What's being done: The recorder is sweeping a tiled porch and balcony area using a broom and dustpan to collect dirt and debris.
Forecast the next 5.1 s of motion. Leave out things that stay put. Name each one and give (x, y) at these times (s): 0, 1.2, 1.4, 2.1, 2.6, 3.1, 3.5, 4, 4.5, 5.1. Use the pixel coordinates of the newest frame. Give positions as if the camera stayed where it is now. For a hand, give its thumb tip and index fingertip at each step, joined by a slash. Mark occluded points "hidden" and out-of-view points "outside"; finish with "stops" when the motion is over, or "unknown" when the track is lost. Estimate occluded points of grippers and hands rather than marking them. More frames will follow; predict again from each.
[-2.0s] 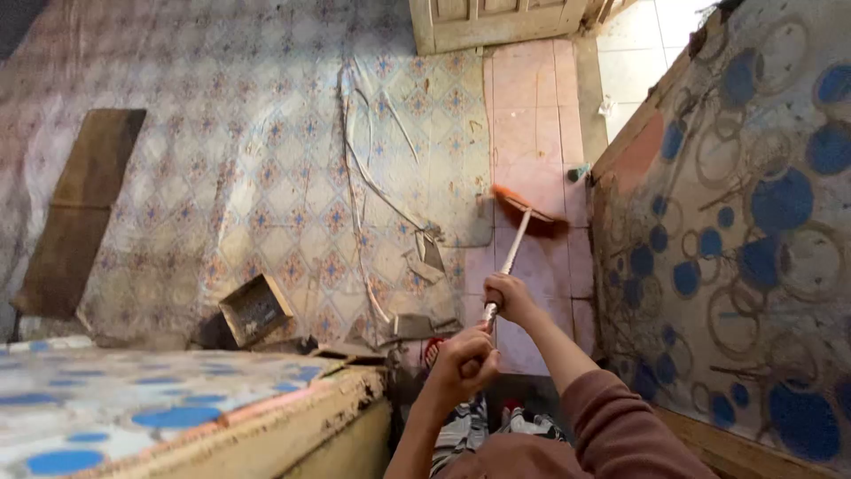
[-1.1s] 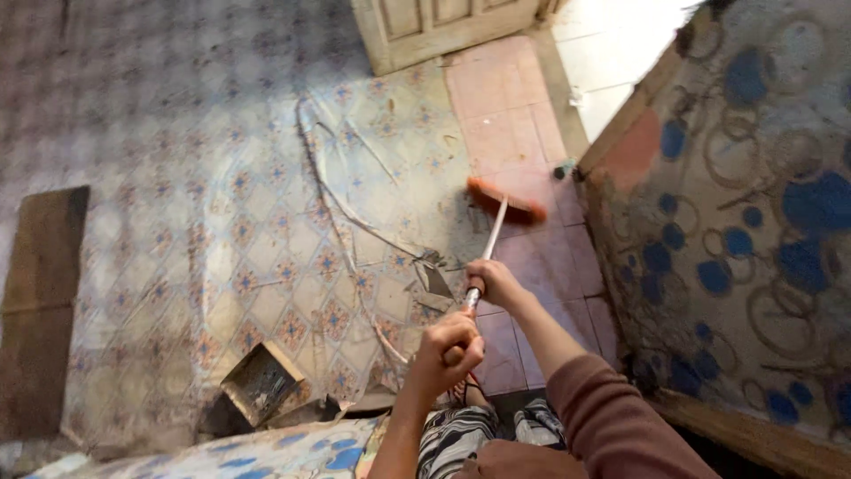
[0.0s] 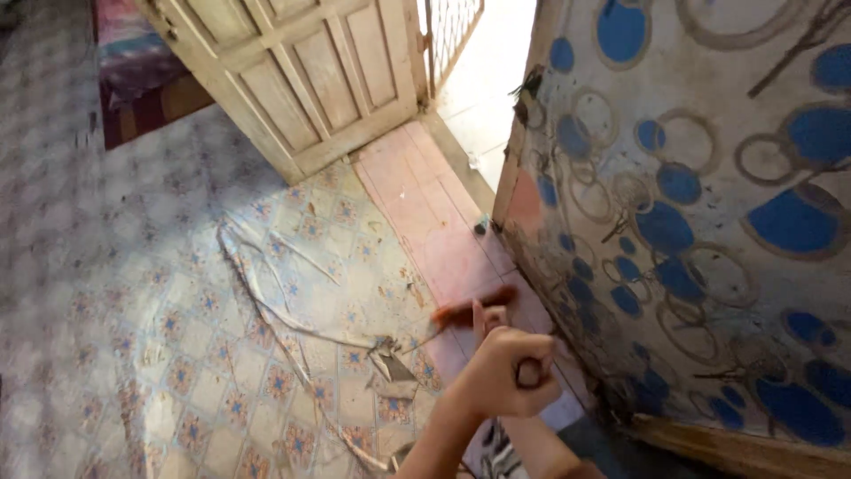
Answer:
broom with orange bristles: (484, 317) (524, 184) (490, 150) (495, 171) (399, 291) (407, 250) (173, 463) (176, 460) (147, 351) (67, 269)
left hand: (545, 376)/(525, 367) (568, 146)/(547, 148) (552, 99)/(529, 106) (575, 216)/(560, 208) (393, 281)/(384, 298) (419, 333)/(415, 345) outside outside outside (43, 272)/(16, 280)
right hand: (446, 286)/(458, 285) (490, 201)/(492, 200) (484, 204)/(491, 202) (432, 252)/(438, 246) (358, 329)/(362, 318) (409, 297)/(412, 294) outside/(209, 472) (196, 441)/(205, 442) (177, 404)/(170, 400) (98, 313)/(107, 307)

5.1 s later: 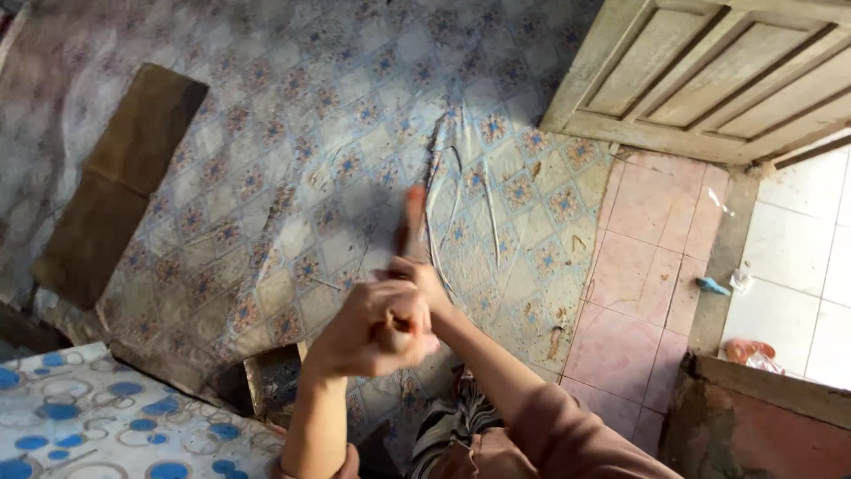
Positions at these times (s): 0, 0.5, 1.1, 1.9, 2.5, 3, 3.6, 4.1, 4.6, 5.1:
broom with orange bristles: (408, 259) (584, 212) (509, 58) outside outside outside outside outside outside outside
left hand: (427, 334)/(402, 330) (499, 217)/(500, 218) (495, 48)/(473, 33) outside outside outside outside outside outside outside
right hand: (382, 284)/(389, 277) (513, 230)/(524, 227) (448, 117)/(460, 114) (609, 22)/(615, 17) (784, 85)/(793, 88) outside outside outside outside outside

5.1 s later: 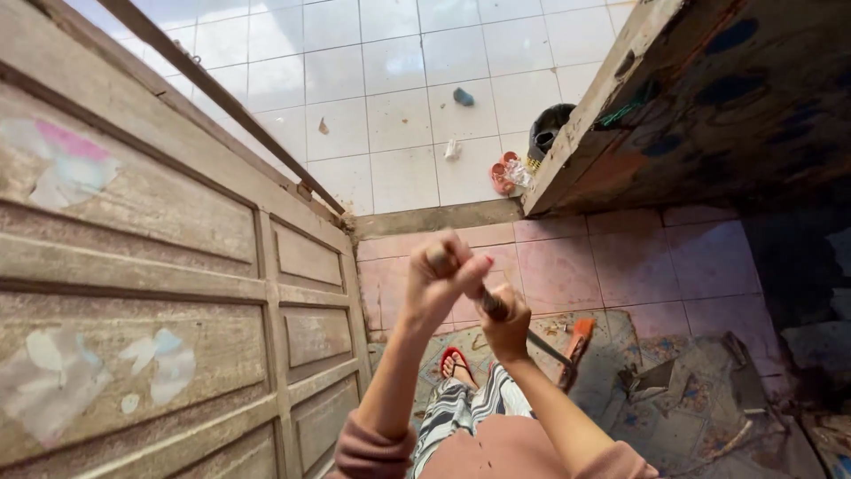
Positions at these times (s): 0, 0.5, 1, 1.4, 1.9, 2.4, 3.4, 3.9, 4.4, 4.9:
broom with orange bristles: (512, 323) (487, 198) (649, 241) (613, 212) (614, 210) (522, 167) (340, 223) (343, 209) (322, 102) outside
left hand: (483, 263)/(454, 282) (567, 283)/(557, 274) (621, 233)/(611, 238) (631, 209)/(624, 219) (642, 173)/(635, 181) (640, 246)/(627, 239) (405, 295)/(384, 295) (378, 270)/(361, 261) (296, 44)/(276, 56) (391, 7)/(374, 2)
right hand: (479, 299)/(492, 305) (474, 225)/(479, 226) (617, 257)/(618, 249) (554, 247)/(559, 237) (551, 234)/(562, 232) (512, 210)/(518, 191) (348, 258)/(362, 247) (352, 234)/(360, 232) (380, 109)/(375, 125) (363, 39)/(371, 38)

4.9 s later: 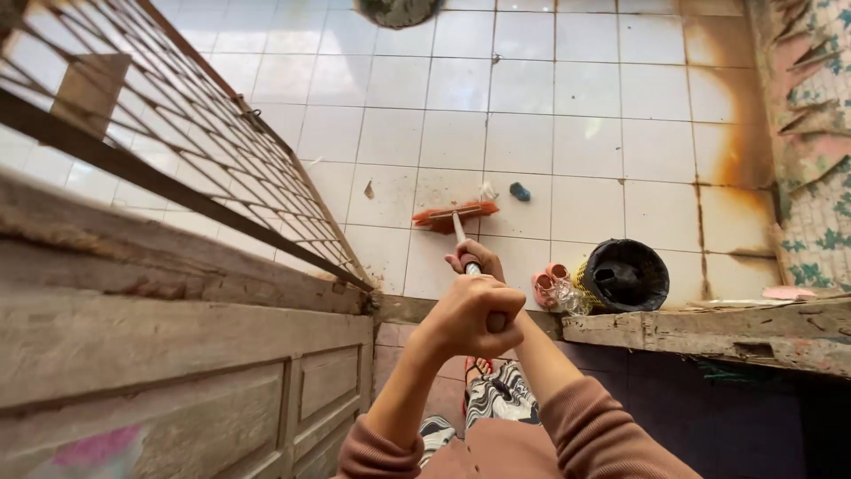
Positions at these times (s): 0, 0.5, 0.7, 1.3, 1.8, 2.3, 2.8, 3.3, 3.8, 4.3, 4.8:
broom with orange bristles: (463, 242) (533, 247) (536, 210) (525, 237) (512, 181) (478, 199) (486, 180) (537, 77) (548, 71) (593, 68) (602, 67)
left hand: (510, 329)/(490, 319) (577, 278)/(552, 270) (590, 275)/(564, 269) (562, 212)/(545, 220) (542, 185)/(511, 184) (491, 237)/(462, 228) (506, 167)/(483, 162) (580, 43)/(553, 34) (604, 66)/(583, 58) outside outside
right hand: (452, 263)/(461, 260) (497, 258)/(500, 263) (511, 238)/(517, 219) (506, 238)/(511, 238) (456, 213)/(465, 211) (453, 216)/(462, 221) (461, 170)/(454, 165) (492, 127)/(494, 132) (512, 104)/(514, 114) (543, 119)/(554, 110) (552, 119)/(564, 109)

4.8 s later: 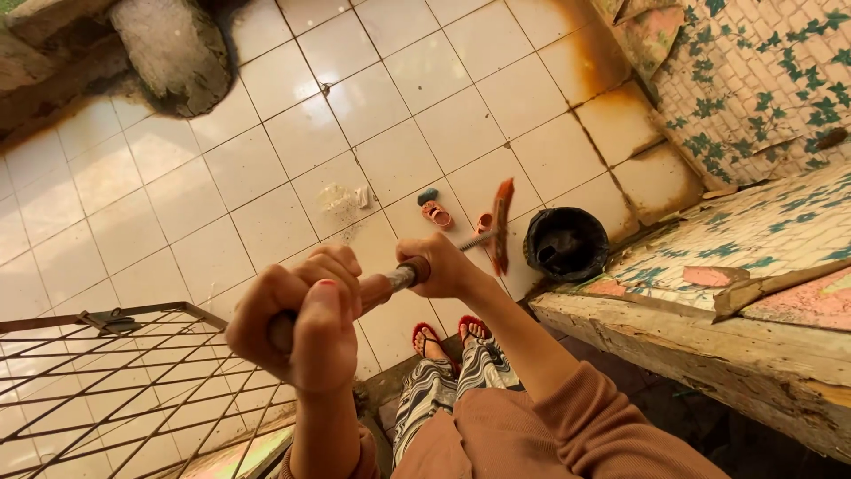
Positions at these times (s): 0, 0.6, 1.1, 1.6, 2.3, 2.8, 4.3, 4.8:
broom with orange bristles: (415, 271) (434, 252) (401, 291) (297, 214) (434, 69) (458, 80) (470, 115) (480, 86)
small pink sandal: (437, 216) (437, 216) (437, 216) (437, 216) (437, 216) (437, 216) (400, 177) (382, 168)
small pink sandal: (485, 225) (485, 225) (485, 225) (485, 225) (485, 225) (331, 149) (399, 162) (300, 89)
left hand: (323, 282)/(316, 317) (434, 267)/(407, 291) (401, 302)/(388, 311) (284, 200)/(255, 183) (347, 176)/(347, 169) (366, 192)/(367, 188) (407, 189)/(410, 188) (361, 163)/(362, 152)
right hand: (402, 281)/(408, 267) (414, 240)/(416, 245) (375, 267)/(382, 270) (303, 207)/(279, 202) outside (477, 9)/(485, 24) (482, 84)/(487, 96) (442, 110)/(447, 123)

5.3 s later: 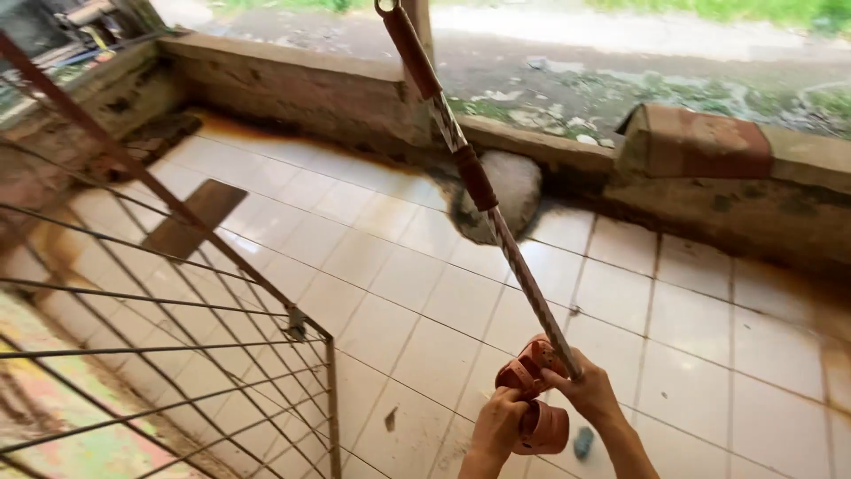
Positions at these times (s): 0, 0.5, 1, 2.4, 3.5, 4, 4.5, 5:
broom with orange bristles: (499, 226) (427, 183) (322, 103) (296, 20) (321, 5) (328, 2) (314, 7) outside
small pink sandal: (543, 428) (398, 270) (341, 185) (244, 60) (295, 43) (324, 59) stops
small pink sandal: (528, 369) (443, 279) (369, 179) (248, 48) (308, 37) (336, 54) (331, 47) (331, 47)
left hand: (520, 419)/(525, 411) (419, 278)/(420, 270) (346, 168)/(351, 153) (237, 50)/(240, 46) (304, 39)/(306, 38) (330, 58)/(334, 58) (299, 5)/(303, 5) outside
right hand: (545, 370)/(554, 353) (445, 257)/(436, 241) (361, 158)/(357, 157) (294, 10)/(297, 15) (321, 4)/(321, 5) (328, 3)/(328, 3) (312, 7)/(314, 7) outside

